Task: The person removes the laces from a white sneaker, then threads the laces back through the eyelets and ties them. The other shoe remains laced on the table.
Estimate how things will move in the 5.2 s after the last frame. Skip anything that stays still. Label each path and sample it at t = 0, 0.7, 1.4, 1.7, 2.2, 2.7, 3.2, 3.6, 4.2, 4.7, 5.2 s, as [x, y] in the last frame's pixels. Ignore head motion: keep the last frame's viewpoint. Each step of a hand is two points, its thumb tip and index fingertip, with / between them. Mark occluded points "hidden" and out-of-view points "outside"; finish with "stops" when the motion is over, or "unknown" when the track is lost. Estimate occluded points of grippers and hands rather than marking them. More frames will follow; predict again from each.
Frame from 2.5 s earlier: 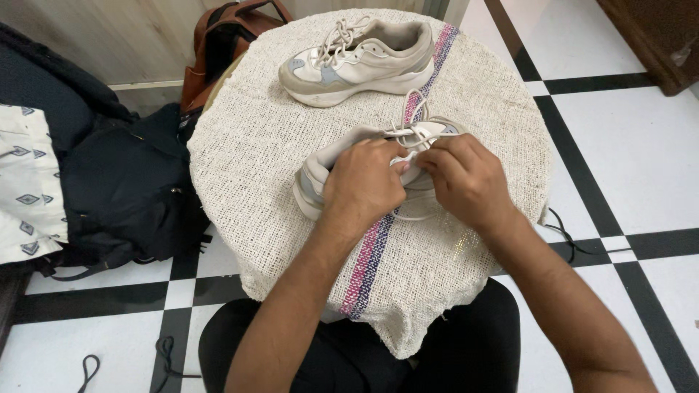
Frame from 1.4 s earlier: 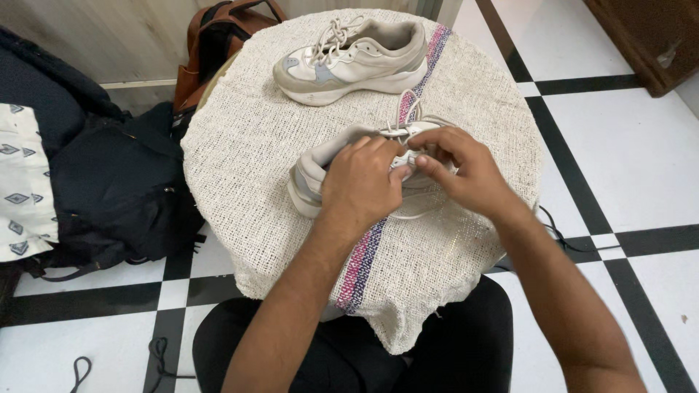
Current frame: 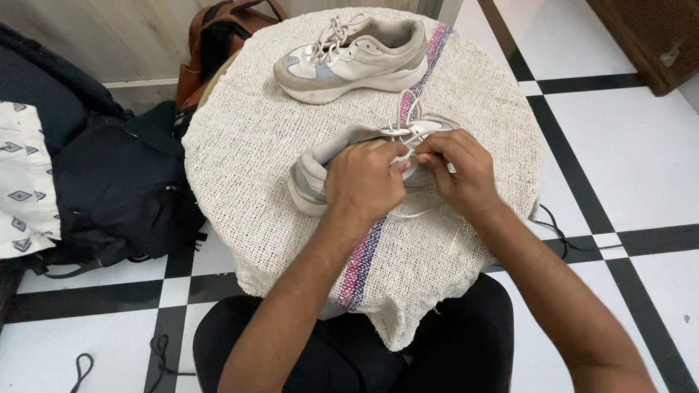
white sneaker, partly laced: [375, 170] [375, 174] [376, 172] [377, 174] [380, 179] [379, 175] [381, 168] [397, 154] [370, 153] [366, 151] [372, 143]
white shoelace: [413, 138] [408, 141] [411, 146] [413, 150] [413, 158] [408, 146] [409, 169] [384, 157] [355, 155] [348, 154] [346, 139]
left hand: [408, 162]/[406, 156] [397, 168]/[408, 158] [407, 177]/[409, 169] [417, 180]/[406, 168] [406, 179]/[401, 176] [406, 179]/[398, 168] [397, 175]/[403, 164] [381, 135]/[388, 125] [360, 164]/[347, 143] [348, 154]/[322, 127] [342, 136]/[337, 135]
right hand: [419, 156]/[424, 148] [414, 166]/[422, 160] [420, 182]/[417, 161] [419, 172]/[422, 159] [425, 175]/[423, 177] [426, 167]/[409, 160] [424, 164]/[400, 158] [398, 157]/[399, 143] [361, 150]/[361, 134] [356, 157]/[359, 148] [351, 142]/[355, 141]

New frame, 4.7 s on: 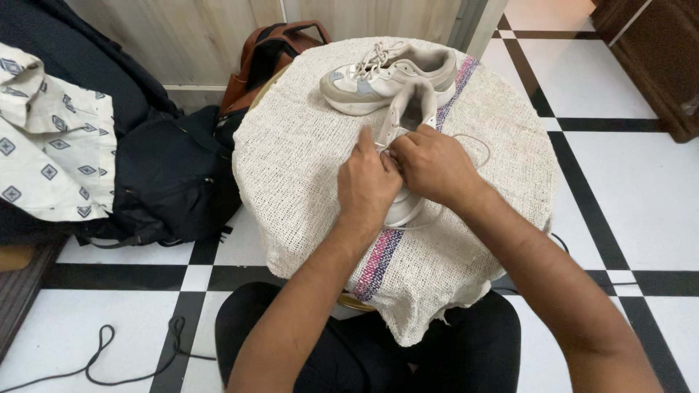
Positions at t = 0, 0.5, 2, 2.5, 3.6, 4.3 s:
white shoelace: [388, 154] [386, 143] [392, 133] [392, 139] [395, 151] [395, 149]
left hand: [387, 155]/[367, 129] [383, 140]/[378, 138] [391, 128]/[386, 131] [385, 136]/[389, 128] [391, 144]/[385, 142] [392, 145]/[387, 142]
right hand: [395, 157]/[398, 149] [391, 145]/[393, 145] [392, 152]/[395, 149] [399, 143]/[400, 135] [399, 146]/[401, 148] [402, 138]/[404, 141]

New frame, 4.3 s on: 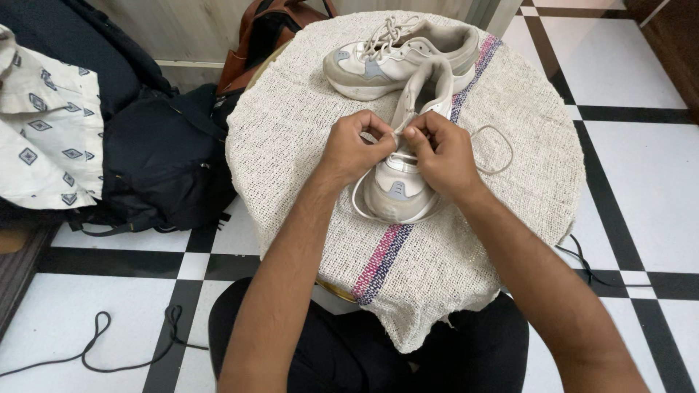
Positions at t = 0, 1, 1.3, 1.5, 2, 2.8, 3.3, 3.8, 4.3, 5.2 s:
white shoelace: [398, 144] [407, 161] [401, 159] [398, 157] [396, 162] [394, 154] [394, 151] [399, 141] [401, 148] [422, 146]
left hand: [394, 140]/[389, 136] [411, 112]/[398, 109] [406, 98]/[394, 102] [432, 80]/[397, 108] [412, 73]/[398, 104] [411, 60]/[400, 97] [401, 89]/[395, 117] [398, 139]/[387, 139] [387, 132]/[381, 131] [395, 141]/[402, 137]
right hand: [406, 132]/[408, 136] [405, 151]/[403, 135] [403, 150]/[401, 141] [402, 149]/[399, 141] [397, 151]/[398, 148] [398, 144]/[404, 150] [407, 144]/[409, 141] [408, 139]/[408, 128] [421, 125]/[427, 124] [447, 140]/[445, 134]

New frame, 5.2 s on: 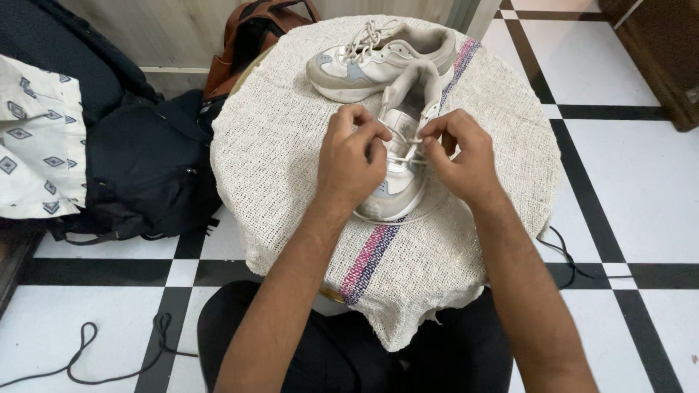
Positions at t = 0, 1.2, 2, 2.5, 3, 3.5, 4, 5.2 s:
white shoelace: [404, 146] [426, 156] [419, 152] [424, 152] [420, 159] [418, 158] [423, 161] [424, 159]
left hand: [378, 142]/[385, 138] [429, 181]/[418, 162] [418, 169]/[411, 149] [411, 155]/[419, 148] [423, 161]/[427, 143] [413, 169]/[425, 142] [407, 167]/[427, 137] [421, 171]/[433, 136]
right hand: [428, 140]/[426, 133] [436, 164]/[440, 159] [427, 159]/[438, 154] [426, 157]/[429, 154] [420, 160]/[426, 161] [431, 161]/[425, 153] [442, 155]/[433, 154] [433, 159]/[442, 176]

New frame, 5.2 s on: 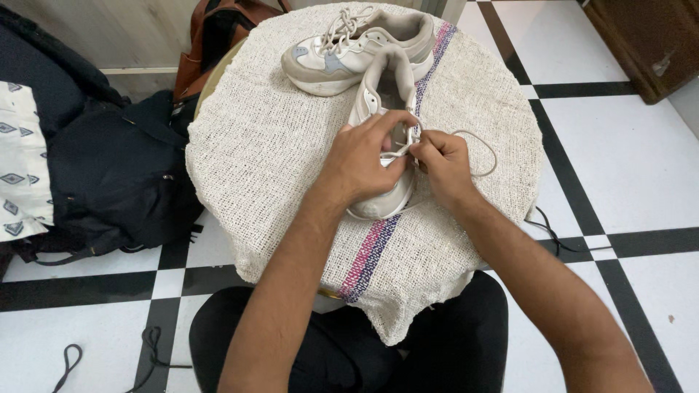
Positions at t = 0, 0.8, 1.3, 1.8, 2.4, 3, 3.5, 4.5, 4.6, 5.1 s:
white sneaker, partly laced: [383, 133] [385, 147] [393, 150] [374, 146] [369, 147] stops
white shoelace: [406, 147] [421, 140] [420, 140] [414, 120] [403, 114] [402, 111] stops
left hand: [404, 161]/[413, 123] [401, 154]/[416, 133] [401, 136]/[417, 123] [399, 126]/[396, 108] [386, 118]/[390, 114] [396, 115]/[392, 113] stops
right hand: [415, 146]/[425, 163] [431, 123]/[421, 130] [435, 116]/[427, 120] [410, 141]/[425, 131] [409, 121]/[413, 116] [402, 117]/[413, 121] [396, 126]/[403, 117] [396, 130]/[402, 119] [395, 131]/[402, 118] [403, 116]/[406, 111]

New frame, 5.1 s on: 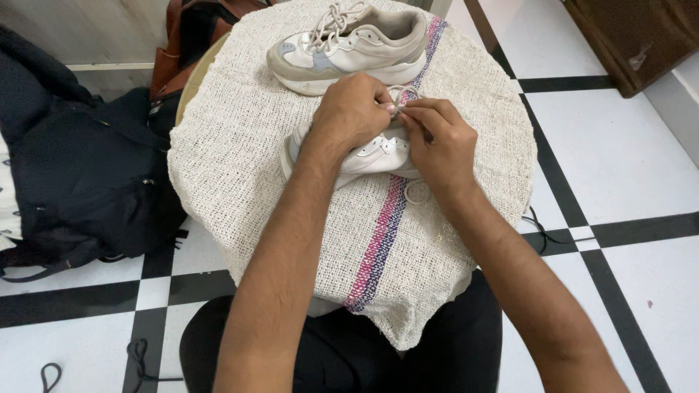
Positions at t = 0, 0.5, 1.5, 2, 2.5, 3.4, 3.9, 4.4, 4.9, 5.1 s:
white shoelace: [398, 110] [396, 106] [404, 107] [397, 105] [396, 104] [400, 115] [399, 112] [399, 110] [411, 113] [412, 113]
left hand: [392, 112]/[389, 107] [387, 109]/[385, 112] [398, 101]/[398, 85] [388, 116]/[389, 97] [386, 115]/[384, 108] [385, 125]/[390, 115] [397, 123]/[389, 120] [396, 130]/[384, 112] [386, 124]/[387, 111] [387, 121]/[388, 112]
right hand: [404, 116]/[407, 110] [400, 111]/[402, 109] [402, 107]/[398, 96] [385, 88]/[408, 99] [386, 90]/[407, 97] [397, 77]/[411, 90] [394, 80]/[413, 94] [395, 95]/[412, 108] [408, 123]/[403, 106] [409, 122]/[403, 104]

